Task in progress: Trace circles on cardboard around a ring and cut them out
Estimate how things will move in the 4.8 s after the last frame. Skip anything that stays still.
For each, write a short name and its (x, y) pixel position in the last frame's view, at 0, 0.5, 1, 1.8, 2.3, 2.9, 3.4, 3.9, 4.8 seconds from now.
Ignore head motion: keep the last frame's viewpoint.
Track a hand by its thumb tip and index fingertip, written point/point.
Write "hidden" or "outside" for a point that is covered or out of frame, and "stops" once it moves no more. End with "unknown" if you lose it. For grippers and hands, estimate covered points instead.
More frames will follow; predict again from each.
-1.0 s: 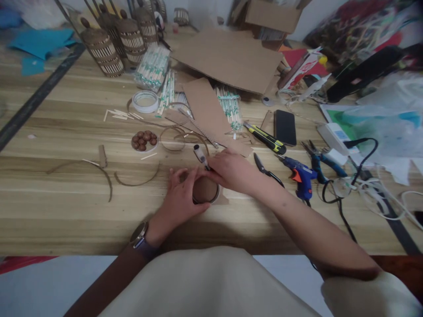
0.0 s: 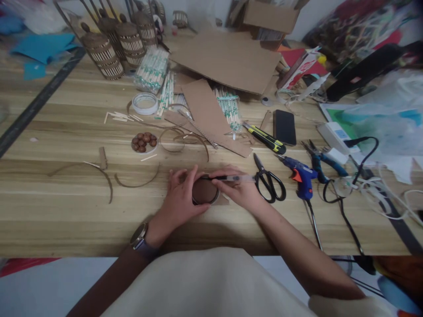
pen: (229, 178) (233, 192) (224, 197) (227, 179) (210, 169) (246, 195) (243, 187) (235, 176) (222, 160)
thin white ring: (206, 189) (204, 189) (203, 189) (204, 190) (205, 190) (208, 188) (171, 175) (138, 163) (136, 164)
left hand: (205, 203)/(199, 165) (206, 203)/(201, 165) (206, 201)/(200, 166) (205, 204)/(201, 167) (205, 204)/(200, 170) (201, 201)/(197, 203) unknown
right hand: (212, 181)/(208, 180) (212, 187)/(209, 188) (205, 194)/(202, 196) (213, 189)/(211, 193) (204, 174)/(206, 175) (234, 189)/(227, 184) (237, 184)/(228, 176) (231, 170)/(220, 166) (230, 135)/(229, 133)

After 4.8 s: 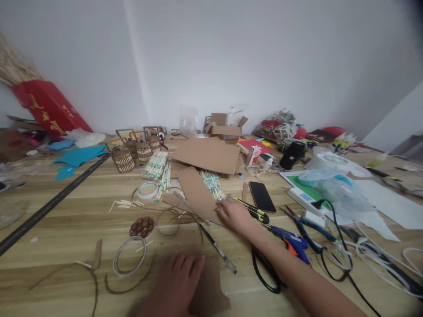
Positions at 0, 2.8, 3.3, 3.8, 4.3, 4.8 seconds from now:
small cardboard piece: (206, 286) (183, 233) stops
large cardboard sheet: (206, 154) (202, 144) (201, 145) (200, 146) (199, 147) (200, 157)
rectangular cardboard sheet: hidden (219, 160) (217, 158) (218, 159) (230, 171) (229, 233)
left hand: outside/(202, 259) (199, 143)/(201, 145) (197, 144)/(198, 147) unknown
right hand: (218, 211)/(217, 208) (233, 148)/(230, 150) (222, 162)/(226, 159) (222, 166)/(225, 162) (244, 178)/(237, 173) (284, 277)/(255, 253)

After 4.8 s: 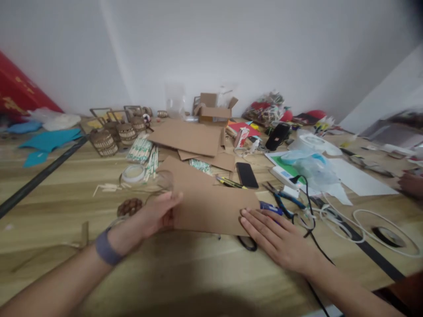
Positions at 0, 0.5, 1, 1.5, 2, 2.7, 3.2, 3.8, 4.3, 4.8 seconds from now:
pen: (200, 211) (200, 211) (200, 211) (200, 211) (200, 211) (226, 203) (203, 238) (182, 242) (182, 241) (190, 240)
thin white ring: hidden (117, 234) (117, 234) (117, 231) (164, 244) (173, 255) (185, 262) (174, 261) stops
rectangular cardboard sheet: (211, 203) (162, 303) (184, 251) stops
left hand: (183, 191)/(185, 191) (134, 286)/(137, 277) (164, 251)/(159, 259) (128, 238)/(128, 242) (153, 268)/(160, 269) (171, 300)/(168, 236) (169, 298)/(166, 242) (171, 292)/(165, 246) (167, 283)/(165, 244) (182, 285)/(161, 236)
right hand: (259, 236)/(235, 220) (219, 265)/(209, 249) (226, 253)/(207, 238) (213, 275)/(203, 246) (213, 226)/(207, 218) (237, 212)/(238, 211) (198, 281)/(201, 253) (180, 283)/(181, 261) (175, 289)/(180, 257) (195, 251)/(189, 251)

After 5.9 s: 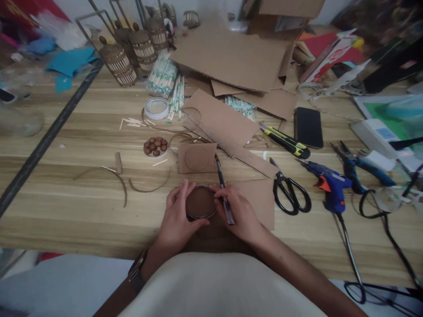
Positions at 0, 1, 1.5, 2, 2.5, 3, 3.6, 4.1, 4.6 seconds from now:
pen: (223, 190) (223, 189) (222, 189) (222, 189) (223, 190) (224, 189) (249, 202) (226, 197) (220, 198)
right hand: (219, 201)/(213, 199) (216, 202)/(211, 198) (215, 202)/(210, 199) (216, 201)/(211, 200) (217, 201)/(210, 199) (218, 200)/(211, 198) (238, 198)/(232, 195) (217, 197)/(212, 197) (210, 198)/(205, 198)

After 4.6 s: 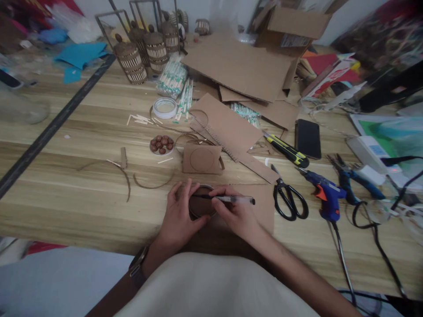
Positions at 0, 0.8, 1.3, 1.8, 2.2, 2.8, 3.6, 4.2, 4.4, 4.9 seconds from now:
pen: (225, 198) (234, 198) (248, 180) (246, 190) (229, 203) (225, 205) (223, 208) stops
right hand: (214, 198)/(209, 197) (218, 196)/(221, 197) (232, 175)/(236, 177) (224, 186)/(228, 189) (210, 200)/(205, 198) (206, 200)/(202, 199) (204, 204)/(200, 206) (204, 205)/(200, 207) (206, 208)/(203, 212) (203, 205)/(200, 208)

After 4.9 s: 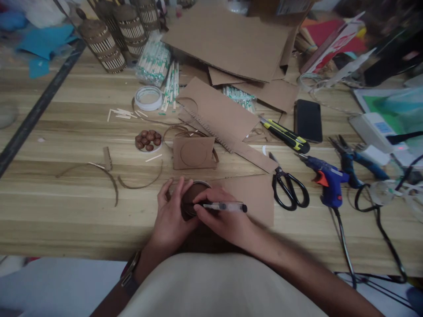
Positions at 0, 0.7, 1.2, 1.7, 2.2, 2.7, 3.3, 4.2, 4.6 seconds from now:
pen: (217, 206) (221, 205) (217, 201) (216, 200) (217, 200) (217, 204) (218, 203) (239, 193) (224, 206)
right hand: (196, 204)/(194, 208) (199, 206)/(198, 212) (199, 201)/(194, 204) (197, 200)/(193, 201) (197, 199)/(193, 200) (196, 204)/(194, 210) (197, 206)/(195, 211) (212, 190)/(204, 193) (209, 208)/(202, 197)

